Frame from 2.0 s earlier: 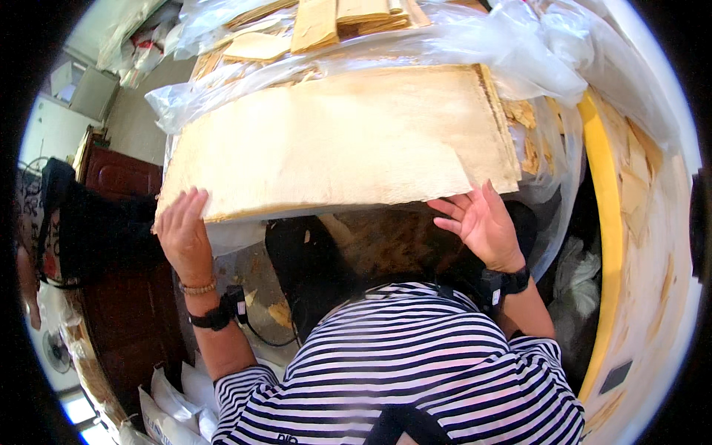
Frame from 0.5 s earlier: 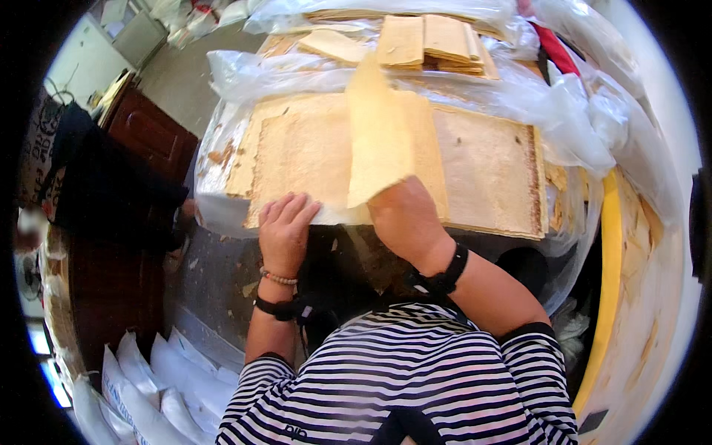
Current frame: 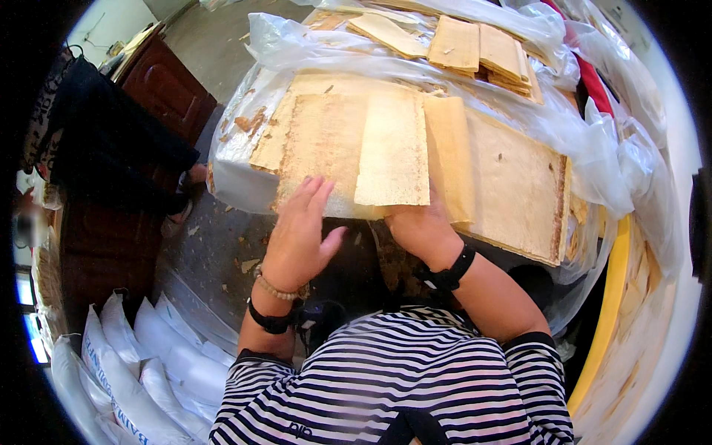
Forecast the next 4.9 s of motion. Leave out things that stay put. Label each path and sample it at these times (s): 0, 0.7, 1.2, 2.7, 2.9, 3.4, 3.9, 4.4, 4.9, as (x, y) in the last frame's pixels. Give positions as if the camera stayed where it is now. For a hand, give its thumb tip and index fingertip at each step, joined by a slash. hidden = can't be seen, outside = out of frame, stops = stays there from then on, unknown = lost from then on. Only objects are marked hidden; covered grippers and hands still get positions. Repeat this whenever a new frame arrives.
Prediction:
thin yellow tofu skin sheet: (376, 154) (365, 153) (359, 158) (504, 189) (495, 181) (500, 175) (507, 184) (492, 201) (485, 191)
left hand: (337, 223)/(333, 179) (305, 170)/(311, 164) (297, 206)/(316, 236) (406, 201)/(418, 194) (417, 170)/(416, 168) (457, 214)/(467, 174) (436, 188)/(452, 180) (408, 170)/(403, 175) (470, 229)/(480, 182)
right hand: (388, 199)/(376, 172) (384, 200)/(375, 177) (372, 205)/(364, 184) (516, 237)/(512, 227) (512, 210)/(514, 222) (512, 202)/(524, 198) (512, 228)/(514, 209) (512, 209)/(509, 210) (505, 194)/(512, 193)

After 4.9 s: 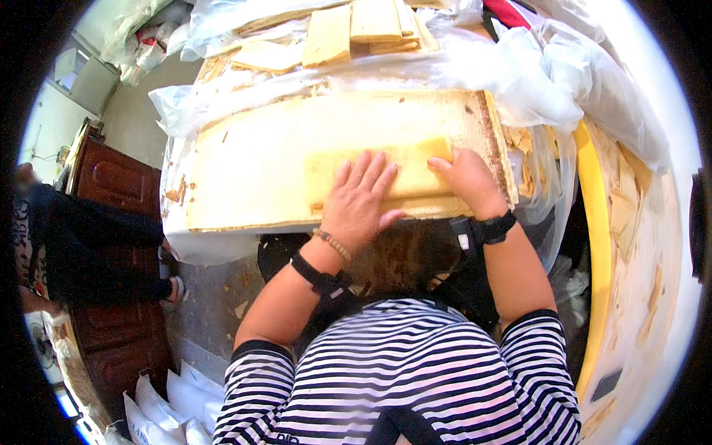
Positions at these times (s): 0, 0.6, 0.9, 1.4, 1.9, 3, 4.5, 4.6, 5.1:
thin yellow tofu skin sheet: (384, 172) (383, 169) (341, 18) (352, 19) (346, 31) stops
thin yellow tofu skin sheet: (334, 131) (334, 131) (334, 131) (334, 131) (334, 131) (382, 156) (362, 126) (373, 124) (367, 166)
left hand: (403, 210)/(395, 160) (355, 191)/(366, 166) (294, 53)/(299, 33) (361, 73)/(357, 60) (458, 216)/(465, 178) (463, 208)/(471, 179) (456, 136)/(455, 130) (465, 155)/(470, 149) (464, 107)/(466, 87)
right hand: (431, 160)/(443, 155) (419, 194)/(426, 146) (441, 179)/(452, 140) (453, 177)/(453, 153) (517, 175)/(509, 173) (492, 191)/(489, 178) (486, 142)/(479, 137) (479, 128)/(473, 131) (474, 115)/(470, 108)

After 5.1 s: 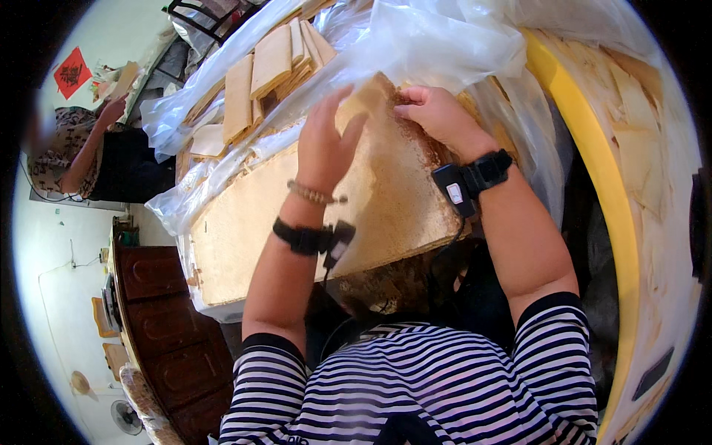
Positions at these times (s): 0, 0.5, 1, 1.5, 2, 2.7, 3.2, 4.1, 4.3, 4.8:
thin yellow tofu skin sheet: (323, 206) (336, 189) (337, 194) (339, 195) (337, 194) (341, 191) (340, 194) (341, 194) (341, 195) (334, 197)
left hand: (366, 114)/(358, 90) (383, 100)/(382, 97) (381, 100)/(381, 96) (383, 100)/(382, 97) (383, 99)/(380, 96) (393, 118)/(387, 107) (385, 106)/(378, 103) (385, 102)/(375, 102) stops
right hand: (395, 108)/(394, 99) (391, 90)/(392, 84) (394, 85)/(390, 83) (401, 91)/(399, 90) (409, 79)/(405, 81) (419, 82)/(414, 86) (420, 89)/(416, 92) (409, 114)/(408, 115) (427, 99)/(427, 103) (410, 119)/(412, 122)

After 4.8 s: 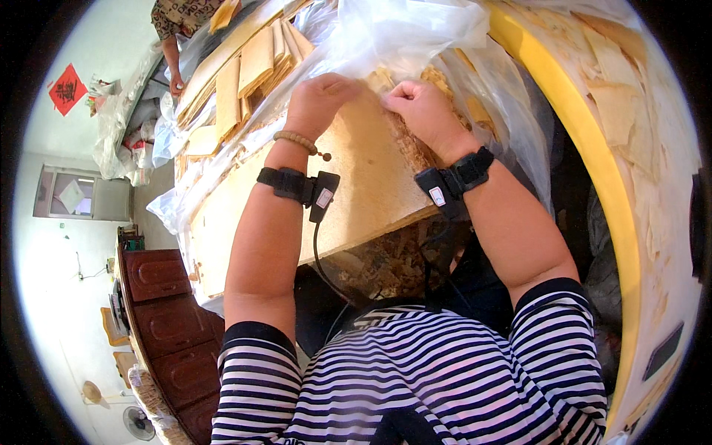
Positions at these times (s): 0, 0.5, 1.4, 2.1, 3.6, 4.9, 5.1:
thin yellow tofu skin sheet: (323, 184) (326, 184) (322, 186) (312, 189) stops
left hand: (357, 85)/(351, 85) (360, 86)/(353, 86) (356, 84)/(348, 83) (387, 121)/(397, 94) (393, 131)/(393, 125) (397, 146)/(399, 138) (400, 143)/(401, 136)
right hand: (387, 101)/(390, 103) (390, 106)/(393, 109) (402, 98)/(403, 103) (402, 122)/(405, 118) (398, 122)/(407, 119) (416, 108)/(422, 126) (406, 132)/(414, 134)

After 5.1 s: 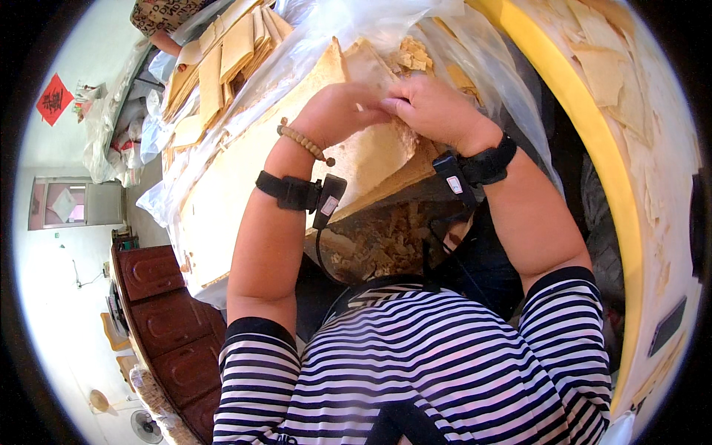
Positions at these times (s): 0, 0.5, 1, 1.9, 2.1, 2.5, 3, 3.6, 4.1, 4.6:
left hand: (381, 115)/(381, 109) (388, 114)/(385, 112) (395, 128)/(392, 123) (386, 120)/(387, 116) (387, 121)/(386, 118) (384, 116)/(385, 114) (300, 120)/(296, 104) (380, 141)/(379, 124) (395, 170)/(388, 151) (397, 170)/(390, 149)
right hand: (385, 103)/(394, 105) (386, 78)/(395, 78) (397, 113)/(411, 120) (401, 91)/(401, 87) (408, 82)/(413, 96) (397, 90)/(404, 95) (388, 168)/(388, 181) (422, 95)/(409, 97) (408, 113)/(407, 120) (398, 132)/(407, 156)

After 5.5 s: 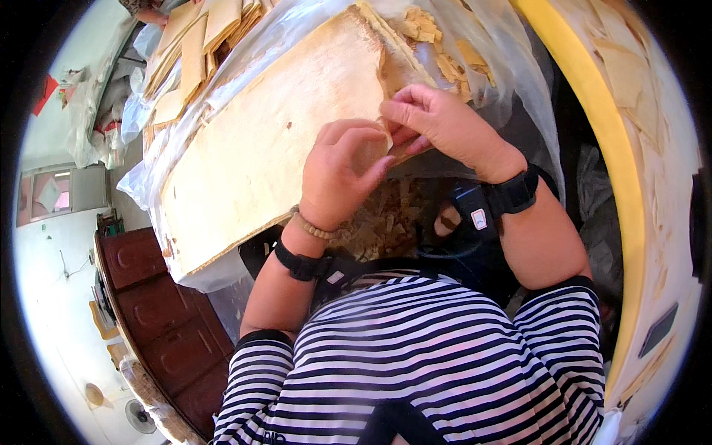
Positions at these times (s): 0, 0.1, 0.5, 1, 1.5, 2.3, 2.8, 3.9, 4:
thin yellow tofu skin sheet: (280, 136) (275, 140) (262, 148) (268, 144) (276, 139) (260, 143) (259, 138) (208, 117) (205, 120)
left hand: (383, 154)/(376, 136) (372, 150)/(367, 137) (325, 119)/(335, 120) (356, 132)/(359, 128) (362, 132)/(363, 126) (329, 107)/(326, 105) (330, 106)/(325, 102) (218, 114)/(217, 100) (243, 124)/(240, 103)
right hand: (383, 109)/(385, 112) (387, 97)/(382, 106) (368, 137)/(360, 112) (360, 146)/(355, 124) (392, 125)/(389, 136) (389, 121)/(386, 133) (348, 121)/(359, 116) (335, 139)/(330, 101) (331, 153)/(328, 118)

